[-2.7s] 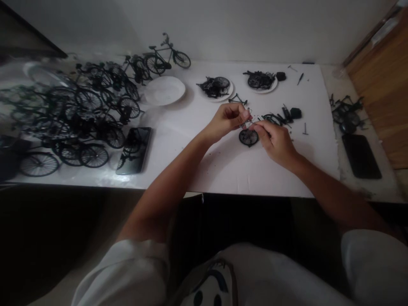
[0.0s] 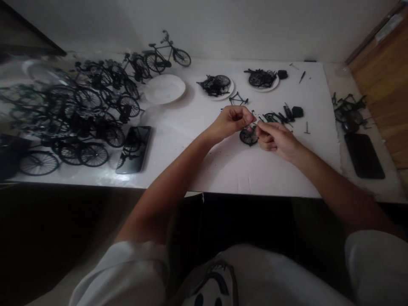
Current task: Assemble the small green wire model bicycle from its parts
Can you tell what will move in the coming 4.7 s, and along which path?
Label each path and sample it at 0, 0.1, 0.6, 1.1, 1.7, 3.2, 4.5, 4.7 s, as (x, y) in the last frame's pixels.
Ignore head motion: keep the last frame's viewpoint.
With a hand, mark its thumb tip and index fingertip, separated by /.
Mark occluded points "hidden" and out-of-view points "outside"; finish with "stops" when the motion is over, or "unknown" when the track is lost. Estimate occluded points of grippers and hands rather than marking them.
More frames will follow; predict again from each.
left hand: (257, 118)/(249, 123) (255, 115)/(250, 121) (258, 117)/(251, 122) (256, 123)/(254, 127) (257, 122)/(255, 123) (252, 129)/(243, 125) stops
right hand: (257, 119)/(260, 135) (261, 114)/(261, 132) (251, 130)/(258, 108) (251, 135)/(254, 114) (259, 124)/(262, 124) (255, 129)/(251, 130) (254, 128)/(253, 132) (253, 130)/(254, 134)

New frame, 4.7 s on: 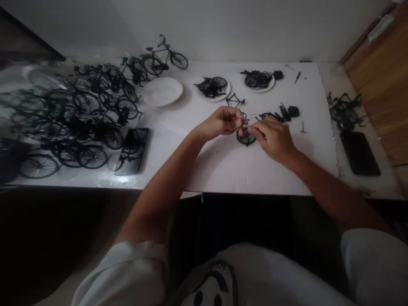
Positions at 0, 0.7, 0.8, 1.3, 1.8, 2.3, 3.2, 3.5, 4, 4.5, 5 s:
left hand: (247, 126)/(239, 126) (249, 127)/(239, 128) (250, 125)/(239, 127) (250, 125)/(241, 126) (250, 120)/(245, 126) (247, 114)/(244, 120) (252, 122)/(239, 124) (252, 122)/(239, 124) (249, 120)/(240, 123) (248, 113)/(242, 119) (250, 117)/(245, 122)
right hand: (248, 129)/(249, 134) (249, 130)/(249, 141) (249, 129)/(250, 141) (248, 126)/(250, 137) (251, 127)/(251, 130) (252, 125)/(247, 121) (249, 127)/(247, 140) (250, 123)/(250, 140) (249, 121)/(249, 136) (251, 123)/(247, 125) (251, 125)/(248, 125)

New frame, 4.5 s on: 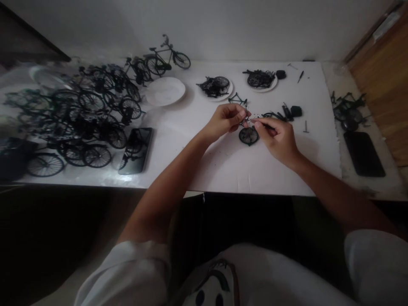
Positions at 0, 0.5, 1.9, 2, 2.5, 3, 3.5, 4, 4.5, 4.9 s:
left hand: (251, 113)/(245, 119) (253, 116)/(248, 122) (254, 122)/(244, 124) (254, 122)/(245, 124) (256, 120)/(247, 124) (256, 122)/(246, 125) (257, 122)/(246, 125) (256, 116)/(247, 123) (255, 116)/(248, 121) (256, 121)/(246, 124)
right hand: (255, 122)/(249, 125) (254, 124)/(251, 125) (254, 121)/(257, 137) (253, 121)/(256, 136) (252, 124)/(253, 135) (252, 126)/(254, 141) (252, 122)/(257, 138) (253, 121)/(256, 130) (257, 123)/(255, 131) (255, 126)/(252, 135)

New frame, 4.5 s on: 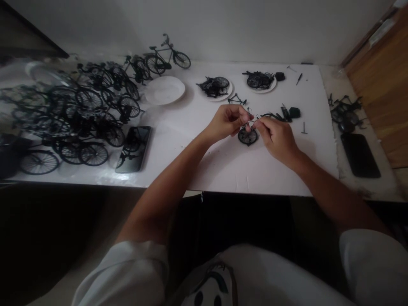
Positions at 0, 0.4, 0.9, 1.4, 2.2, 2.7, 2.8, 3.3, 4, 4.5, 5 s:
small model bicycle handlebar: (249, 118) (249, 121) (249, 121) (250, 122) (238, 98) (249, 120) (249, 120) (248, 120) (253, 121) (255, 121) (256, 119)
green model bicycle frame with rear wheel: (237, 104) (237, 104) (237, 104) (237, 104) (237, 104) (237, 104) (237, 104) (237, 104) (237, 104) (237, 104) (234, 112)
left hand: (254, 116)/(247, 122) (255, 122)/(245, 124) (255, 125)/(244, 127) (257, 128)/(244, 129) (243, 104)/(236, 97) (251, 125)/(250, 119) (252, 127)/(251, 117) (251, 128)/(250, 112) (256, 132)/(253, 111) (256, 130)/(256, 113) (224, 112)/(227, 106)
right hand: (256, 123)/(254, 131) (254, 126)/(251, 135) (253, 126)/(253, 141) (251, 124)/(256, 138) (262, 112)/(263, 122) (252, 126)/(251, 119) (253, 126)/(252, 120) (252, 127)/(253, 122) (252, 124)/(257, 125) stops

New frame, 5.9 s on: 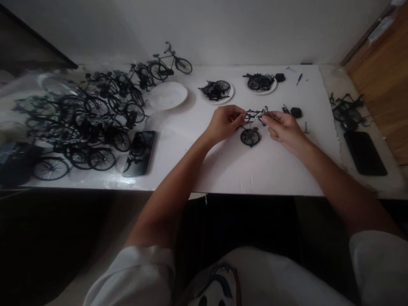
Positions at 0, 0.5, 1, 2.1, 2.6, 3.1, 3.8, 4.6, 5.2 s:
small model bicycle handlebar: (264, 113) (265, 113) (264, 115) (256, 124) (252, 115) (250, 113) (248, 114) (249, 109) (248, 108)
small dark screwdriver: (273, 117) (274, 118) (273, 118) (273, 123) (281, 118) (281, 118) (274, 121) (275, 118) (272, 120)
green model bicycle frame with rear wheel: (250, 116) (251, 117) (251, 118) (266, 121) (267, 121) (266, 121) (261, 125) stops
left hand: (249, 115)/(246, 116) (252, 116)/(246, 116) (251, 116)/(248, 118) (255, 123)/(247, 125) (251, 113)/(243, 119) (245, 102)/(244, 114) (251, 105)/(250, 118) (247, 102)/(245, 115) (250, 109)/(244, 111)
right hand: (259, 117)/(264, 118) (259, 119)/(264, 118) (259, 120)/(264, 121) (257, 129)/(260, 128) (263, 119)/(265, 112) (262, 117)/(265, 115) (255, 122)/(261, 121) (260, 117)/(274, 130) (257, 119)/(267, 128)

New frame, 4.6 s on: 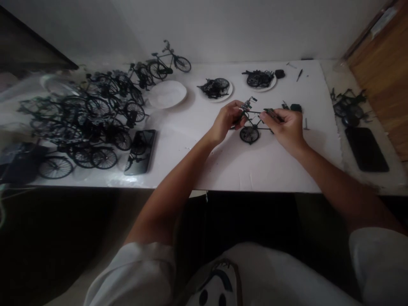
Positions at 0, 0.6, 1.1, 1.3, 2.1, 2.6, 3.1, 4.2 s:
small model bicycle handlebar: (248, 105) (247, 105) (248, 105) (247, 106) (244, 107) (243, 108) (243, 110) (240, 109)
small dark screwdriver: (274, 115) (271, 117) (269, 116) (268, 117) (266, 117) (265, 119) (264, 120) (271, 119)
left hand: (245, 99)/(244, 112) (249, 106)/(242, 108) (248, 110)/(248, 104) (248, 109)/(248, 105) (246, 109)/(247, 106) (245, 109)/(245, 106) (246, 110)/(245, 108) (241, 110)/(242, 107)
right hand: (258, 113)/(273, 127) (255, 115)/(266, 124) (256, 114)/(264, 124) (255, 115)/(260, 124) (254, 117)/(262, 125) (253, 119)/(258, 127) stops

